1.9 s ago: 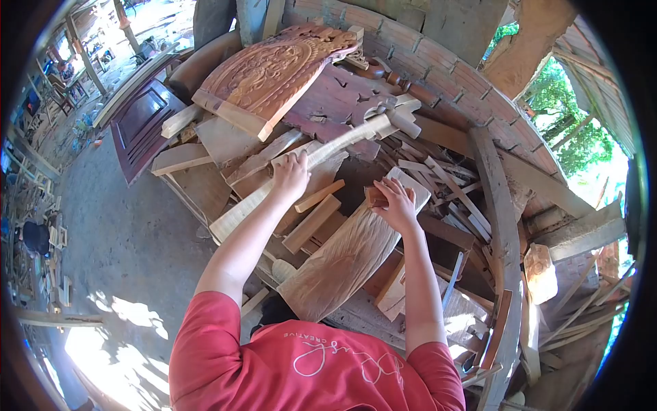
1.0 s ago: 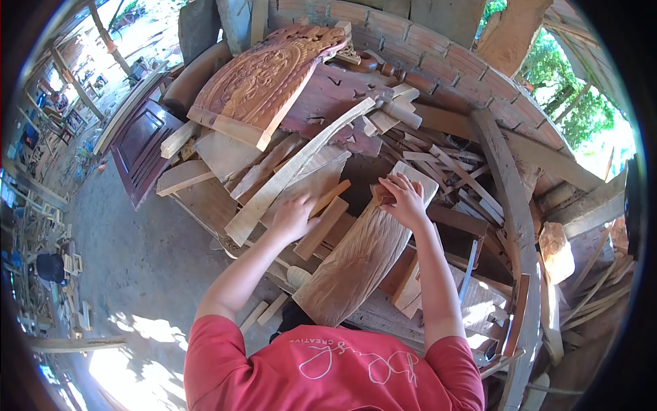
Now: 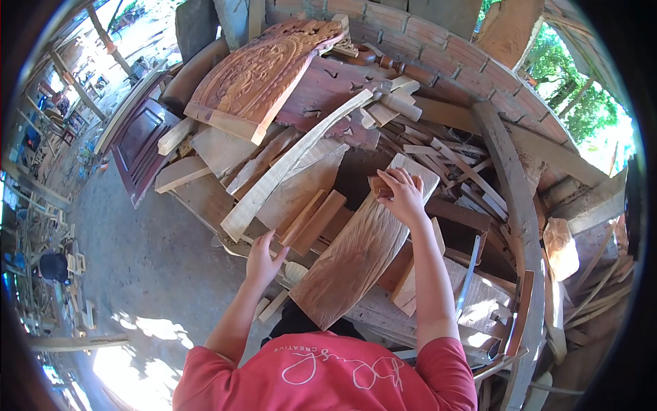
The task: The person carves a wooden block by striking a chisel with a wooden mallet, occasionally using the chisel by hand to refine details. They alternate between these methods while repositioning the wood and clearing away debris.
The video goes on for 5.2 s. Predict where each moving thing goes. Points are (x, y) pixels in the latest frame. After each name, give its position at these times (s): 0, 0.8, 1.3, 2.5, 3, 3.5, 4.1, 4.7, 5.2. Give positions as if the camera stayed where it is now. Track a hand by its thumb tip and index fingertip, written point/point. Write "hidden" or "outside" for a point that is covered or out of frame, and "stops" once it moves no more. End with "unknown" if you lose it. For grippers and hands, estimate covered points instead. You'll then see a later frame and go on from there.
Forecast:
small reddish wood block: (382, 186) (276, 214) (286, 210) stops
pale angled wood block with carved recess: (409, 283) (409, 283) (409, 283) (409, 283) (426, 268) (425, 266) (427, 255) (425, 254) (432, 274)
chisel with dark wooden handle: hidden hidden (500, 358) (538, 338) (558, 341) (551, 306) (506, 268) (511, 277) (529, 282)
left hand: (286, 248)/(273, 230) (256, 279)/(240, 249) (250, 261)/(250, 242) (439, 296)/(438, 258) (433, 283)/(427, 254) (432, 286)/(422, 254) (432, 287)/(423, 254) (430, 287)/(424, 255) (457, 278)/(469, 244)
right hand: (381, 201)/(381, 173) (283, 227)/(266, 213) (354, 301)/(367, 282) (502, 348)/(515, 344) (533, 341)/(541, 340) (576, 301)/(570, 293) (527, 247)/(528, 255) (525, 268)/(534, 268) (495, 257)/(531, 249)

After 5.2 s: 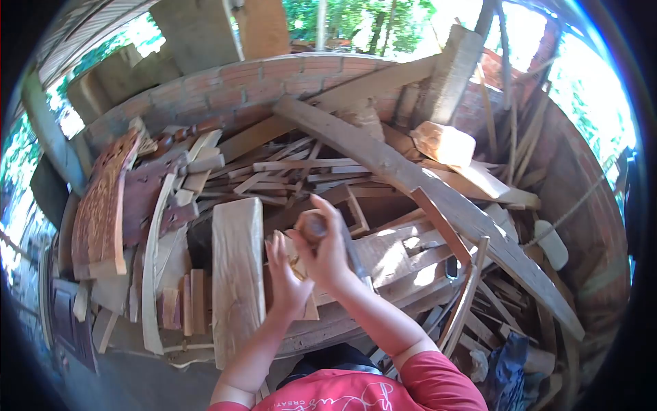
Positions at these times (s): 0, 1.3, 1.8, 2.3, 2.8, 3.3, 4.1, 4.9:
chisel with dark wooden handle: (311, 232) (291, 215) (281, 223) (272, 230) (294, 235) (296, 238) stops
flat reddish wooden mallet bar: (441, 226) (434, 219) (387, 228) (374, 257) (411, 202) (484, 172) (508, 190) (515, 226)
left hand: (312, 265)/(286, 235) (299, 213)/(289, 200) (300, 217)/(289, 214) (292, 221)/(284, 223) (315, 227)/(299, 224) (314, 228)/(299, 225) (324, 233)/(309, 228) (321, 230)/(306, 226)
right hand: (292, 232)/(318, 196) (442, 242)/(451, 228) (392, 267)/(404, 254) (378, 298)/(390, 278) (413, 261)/(425, 243) (446, 218)/(458, 196) (466, 233)/(471, 208) (448, 259)/(469, 231)

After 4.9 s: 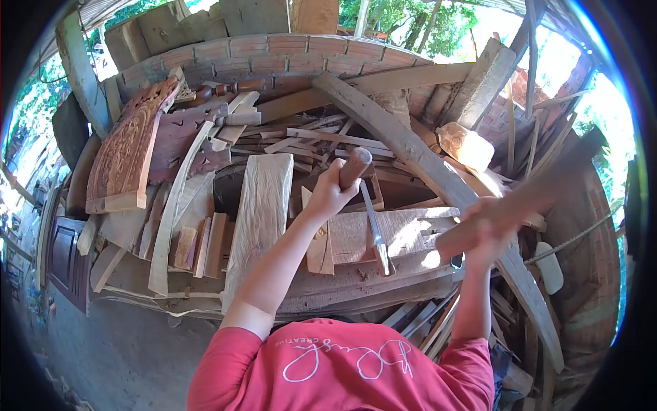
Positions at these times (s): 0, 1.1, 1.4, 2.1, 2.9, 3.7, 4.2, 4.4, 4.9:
chisel with dark wooden handle: (347, 179) (354, 185) (351, 186) (365, 195) (342, 204) (380, 217) (380, 207) (378, 207) (374, 197)
flat reddish wooden mallet bar: (524, 198) (462, 176) (422, 205) (391, 219) stops
left hand: (360, 182)/(347, 176) (364, 189)/(354, 180) (363, 189)/(350, 182) (371, 208)/(365, 190) (328, 241)/(296, 214) (330, 246)/(303, 214) stops
right hand: (469, 214)/(487, 196) (443, 222)/(460, 199) (419, 228)/(430, 219) (371, 208)/(393, 168) (343, 201)/(355, 196) (416, 207)/(415, 210) (417, 192)/(414, 195) (413, 190)/(412, 194) (402, 172)/(404, 175)

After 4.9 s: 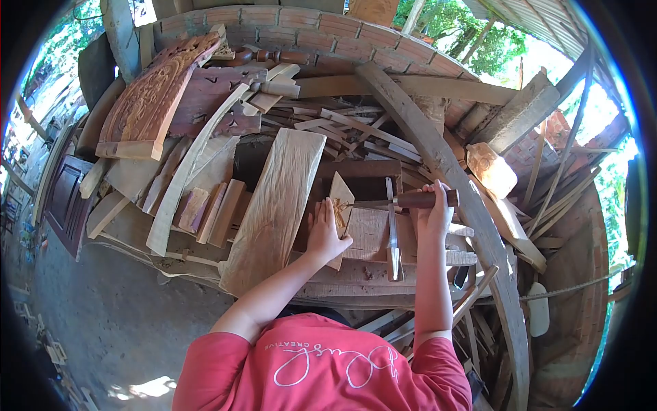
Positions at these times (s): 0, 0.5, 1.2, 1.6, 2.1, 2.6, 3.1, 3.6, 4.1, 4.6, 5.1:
chisel with dark wooden handle: (404, 200) (392, 185) (396, 174) (383, 162) (387, 159) (399, 183) (398, 184) (395, 177) (400, 186) stops
flat reddish wooden mallet bar: (416, 228) hidden hidden (420, 227) (418, 260) (449, 210) (462, 213) (536, 229) (477, 223) (438, 213) (494, 206)
right hand: (439, 182)/(439, 185) (402, 157)/(401, 166) (387, 189)/(435, 152) (418, 260)/(436, 250) (418, 287)/(430, 283) (476, 263)/(485, 242) (474, 262)/(477, 238) (493, 257)/(486, 237) (463, 260)/(467, 246) (456, 252)/(457, 236) (499, 244)/(489, 230)

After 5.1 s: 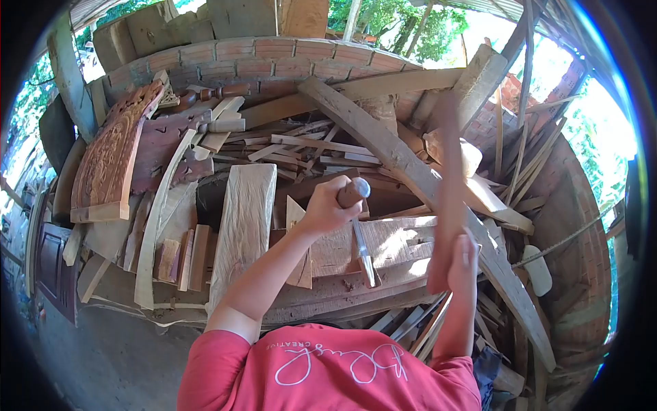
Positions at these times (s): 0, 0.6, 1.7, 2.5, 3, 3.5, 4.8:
chisel with dark wooden handle: (344, 199) (341, 197) (342, 203) (333, 200) (327, 197) (328, 196) (346, 210)
flat reddish wooden mallet bar: (449, 195) (381, 203) (441, 237) (368, 224) (408, 208) (393, 231) (391, 237)
left hand: (358, 203)/(351, 197) (353, 202)/(348, 193) (356, 209)/(348, 198) (352, 205)/(343, 197) (342, 198)/(336, 192) (343, 197)/(335, 191) (318, 254)/(310, 219)
right hand: (460, 233)/(448, 220) (411, 250)/(413, 231) (433, 251)/(422, 244) (411, 259)/(415, 250) (422, 243)/(421, 240) (396, 244)/(408, 247) (337, 194)/(350, 188)

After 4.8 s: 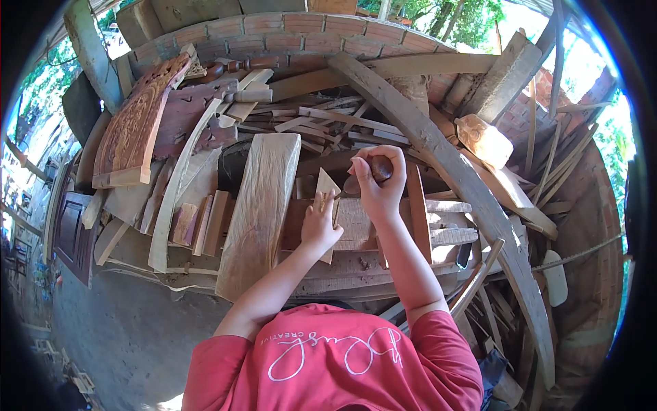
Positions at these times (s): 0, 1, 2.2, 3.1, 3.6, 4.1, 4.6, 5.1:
pale angled wood block with carved recess: (326, 213) (327, 210) (333, 213) (334, 213) (334, 213) (334, 227) stops
chisel with dark wooden handle: (363, 179) (359, 179) (388, 183) (388, 183) (383, 179) (377, 171) (375, 166) (391, 166)
left hand: (336, 227)/(330, 190) (338, 220)/(311, 191) (341, 228)/(322, 192) unknown
right hand: (354, 160)/(369, 155) (373, 172)/(383, 169) (436, 146)/(431, 152) (443, 149)/(433, 153) (427, 142)/(416, 148) (392, 135)/(383, 132) (423, 188)/(444, 183) (418, 252)/(433, 244)

